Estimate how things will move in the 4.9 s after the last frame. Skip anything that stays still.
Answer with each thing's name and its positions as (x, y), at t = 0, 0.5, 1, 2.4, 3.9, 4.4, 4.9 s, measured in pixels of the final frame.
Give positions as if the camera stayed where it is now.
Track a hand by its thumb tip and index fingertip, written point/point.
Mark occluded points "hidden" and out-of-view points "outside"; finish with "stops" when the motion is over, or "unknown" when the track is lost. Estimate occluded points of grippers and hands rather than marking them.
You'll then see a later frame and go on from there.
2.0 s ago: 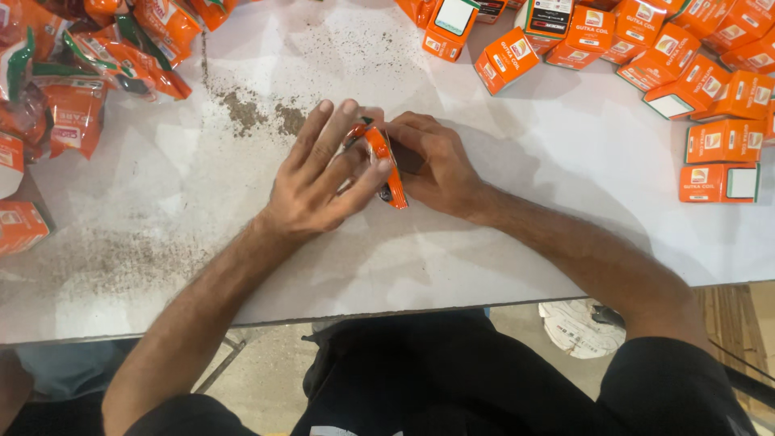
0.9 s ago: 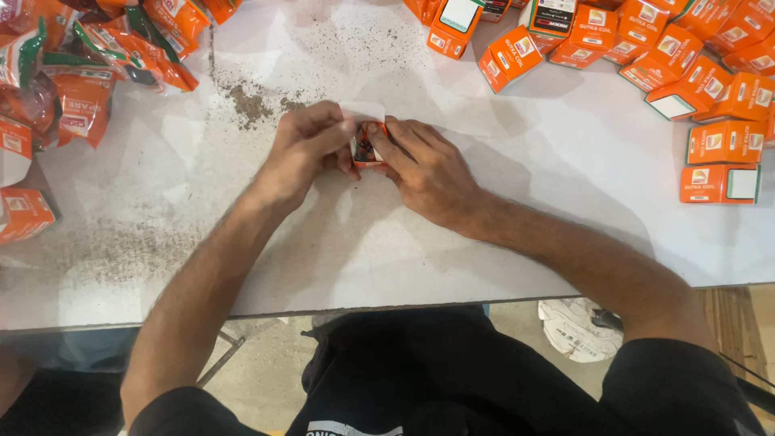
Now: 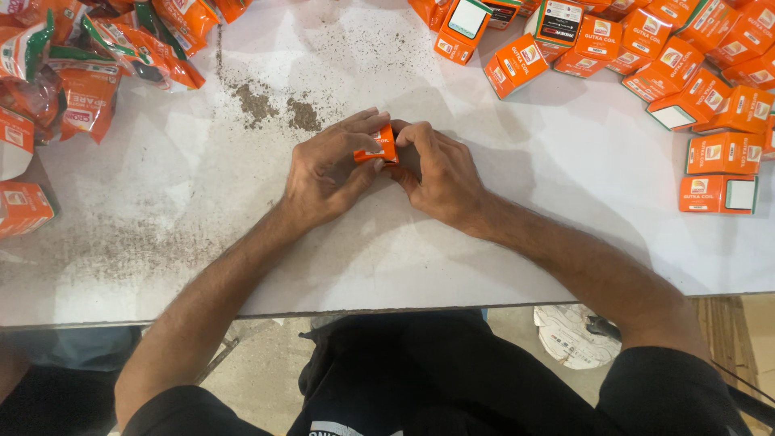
small orange carton: (377, 145) (376, 146) (496, 14) stops
orange plastic pouch: (145, 52) (145, 52) hidden (373, 148) hidden hidden hidden
left hand: (377, 165)/(378, 148) (358, 178)/(373, 140) (155, 3)/outside (361, 154)/(358, 145) (366, 169)/(363, 161) (368, 168)/(363, 158) (349, 198)/(358, 168)
right hand: (387, 170)/(405, 140) (382, 160)/(387, 114) (366, 167)/(381, 103) (381, 183)/(381, 134) (385, 175)/(396, 141) (385, 177)/(392, 146) (386, 163)/(379, 119)

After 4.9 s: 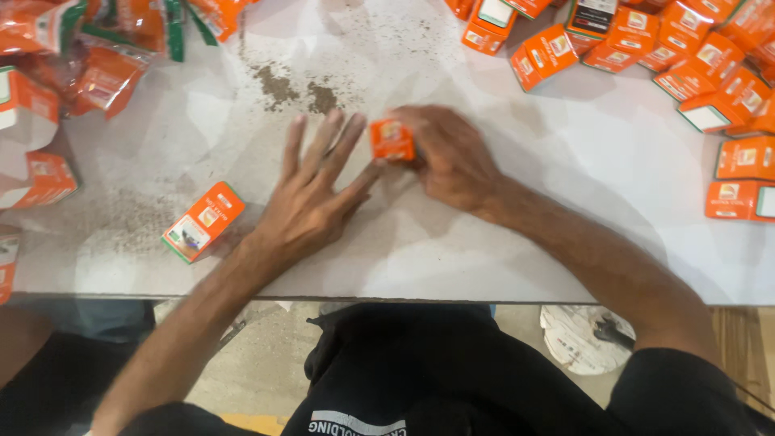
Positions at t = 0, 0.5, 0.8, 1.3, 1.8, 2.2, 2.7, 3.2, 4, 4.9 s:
small orange carton: (392, 139) (456, 66) stops
small orange carton: (203, 222) (329, 193) (397, 129) (389, 151) (379, 142) (375, 138) (375, 142) (385, 143) (384, 147) (471, 42)
orange plastic pouch: (216, 16) (216, 16) (272, 76) (358, 169) (372, 144) (372, 137) (369, 139) hidden hidden hidden
small orange carton: hidden hidden hidden hidden hidden hidden hidden (331, 23) (331, 23) (303, 54)
small orange carton: (544, 57) (544, 57) (544, 57) (544, 57) (544, 57) (544, 57) (544, 57) (544, 57) (544, 57) (578, 67)
left hand: (366, 186)/(377, 156) (332, 210)/(326, 158) (239, 19)/outside (366, 191)/(362, 154) (379, 174)/(378, 155) (371, 141)/(367, 131) (342, 144)/(364, 129) (371, 148)/(377, 119) (385, 189)/(380, 159) (312, 83)/(284, 22)
right hand: (404, 152)/(401, 107) (371, 232)/(370, 143) (391, 155)/(404, 100) (395, 175)/(396, 130) (388, 184)/(396, 134) (388, 178)/(395, 126) (395, 164)/(384, 127) (394, 170)/(399, 133) (386, 174)/(395, 122) (463, 76)/(482, 10)

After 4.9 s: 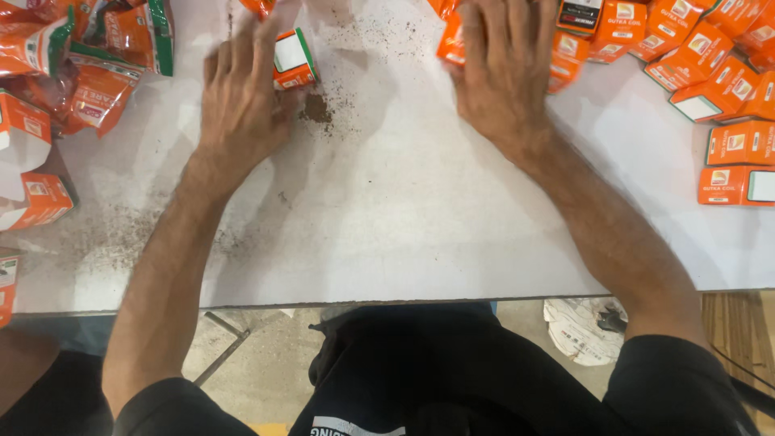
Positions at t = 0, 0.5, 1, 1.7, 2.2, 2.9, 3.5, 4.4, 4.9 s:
small orange carton: (514, 56) (514, 56) (514, 56) (514, 56) (514, 56) (514, 56) (514, 56) (514, 56) (565, 56)
small orange carton: (291, 61) (396, 107) (384, 122) (372, 124) (368, 126) (363, 133) (371, 137) (377, 139) (475, 7)
small orange carton: (564, 61) (582, 73) stops
left hand: (302, 89)/(271, 30) outside unknown
right hand: (452, 75)/(466, 8) (381, 143)/(396, 63) (388, 158)/(400, 100) (386, 167)/(388, 115) (382, 163)/(388, 106) (381, 162)/(371, 118) (385, 162)/(391, 128) (384, 165)/(379, 111) (469, 52)/outside

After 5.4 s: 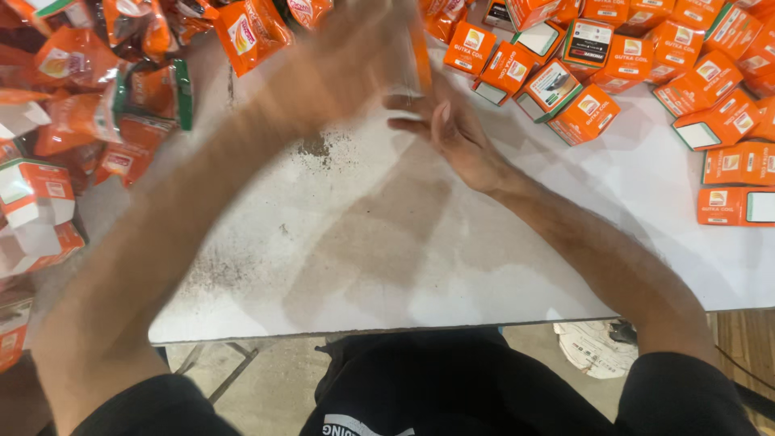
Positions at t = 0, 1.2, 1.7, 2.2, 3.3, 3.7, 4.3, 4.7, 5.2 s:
small orange carton: (415, 58) (375, 161) (367, 166) (369, 173) (392, 165) hidden hidden hidden hidden
orange plastic pouch: (253, 33) (371, 174) (365, 170) hidden hidden hidden hidden hidden hidden
small orange carton: hidden (310, 110) (310, 110) (310, 110) (310, 110) (388, 194) (387, 187) (377, 181) (370, 177)
orange plastic pouch: hidden (267, 170) (267, 170) (267, 170) (267, 170) (267, 170) (366, 220) (379, 189) (366, 184)
left hand: (400, 80)/(407, 67) (377, 187)/(374, 166) (363, 160)/(357, 148) (366, 165)/(359, 159) (349, 210)/(355, 193) (350, 219)/(368, 200) (367, 225)/(356, 215) (370, 191)/(372, 179) (370, 171)/(362, 154)
right hand: (449, 118)/(420, 69) (385, 199)/(387, 149) (383, 198)/(381, 156) (388, 198)/(382, 174) (394, 169)/(393, 151) (386, 220)/(370, 151) (387, 208)/(384, 168) (384, 212)/(382, 163) (391, 201)/(378, 166)

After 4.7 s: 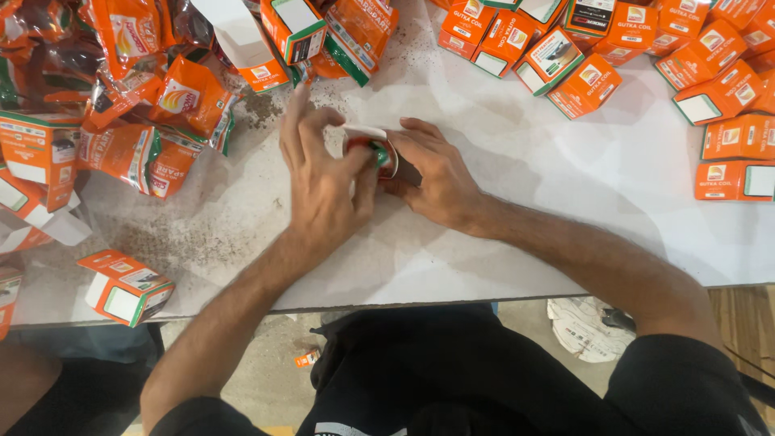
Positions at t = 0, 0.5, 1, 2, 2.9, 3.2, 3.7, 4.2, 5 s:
small orange carton: (373, 154) (366, 150) (372, 153) (470, 1) hidden hidden hidden hidden hidden
small orange carton: (254, 56) (254, 56) (254, 56) (250, 54) (365, 149) (373, 140) (368, 144) (369, 148) (376, 154)
orange plastic pouch: (194, 101) (194, 101) (194, 101) (194, 101) (278, 112) (374, 159) (368, 147) (366, 150) hidden
orange plastic pouch: (172, 162) (172, 162) (172, 162) (172, 162) (255, 224) (231, 215) stops
left hand: (366, 166)/(368, 152) (366, 145)/(358, 128) (359, 155)/(365, 132) (267, 100)/(253, 58) (283, 124)/(294, 102) (364, 175)/(371, 149) (370, 146)/(352, 109) (353, 136)/(354, 136) (375, 169)/(367, 156)
right hand: (380, 188)/(378, 136) (388, 177)/(374, 139) (383, 180)/(384, 151) (434, 96)/(478, 35) (376, 179)/(382, 128) (387, 178)/(383, 130) (382, 179)/(389, 117) (381, 180)/(377, 143) (384, 171)/(402, 129)

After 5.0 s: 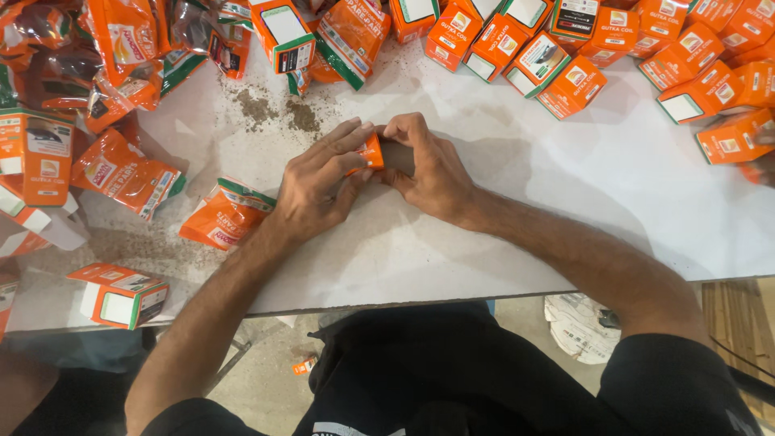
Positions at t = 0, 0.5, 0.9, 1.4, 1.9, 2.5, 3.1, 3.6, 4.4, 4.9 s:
small orange carton: (283, 38) (283, 38) (295, 34) (380, 134) (378, 151) (369, 147) (355, 144) (366, 147) (378, 143) (366, 147)
orange plastic pouch: (312, 73) (312, 73) (310, 65) (308, 58) (336, 168) (368, 147) (355, 139) hidden hidden hidden
left hand: (369, 172)/(361, 158) (368, 192)/(367, 167) (322, 60)/outside (320, 76)/(313, 28) (353, 178)/(326, 157) (364, 143)/(339, 111) (364, 136)/(359, 136) (357, 131)/(356, 127) (374, 161)/(370, 145) (370, 173)/(366, 161)
right hand: (378, 174)/(394, 132) (378, 179)/(372, 131) (390, 147)/(419, 66) (379, 172)/(380, 113) (376, 180)/(380, 125) (381, 179)/(384, 128) (383, 167)/(376, 129) (376, 165)/(372, 131) (382, 159)/(404, 123) (381, 161)/(385, 102)

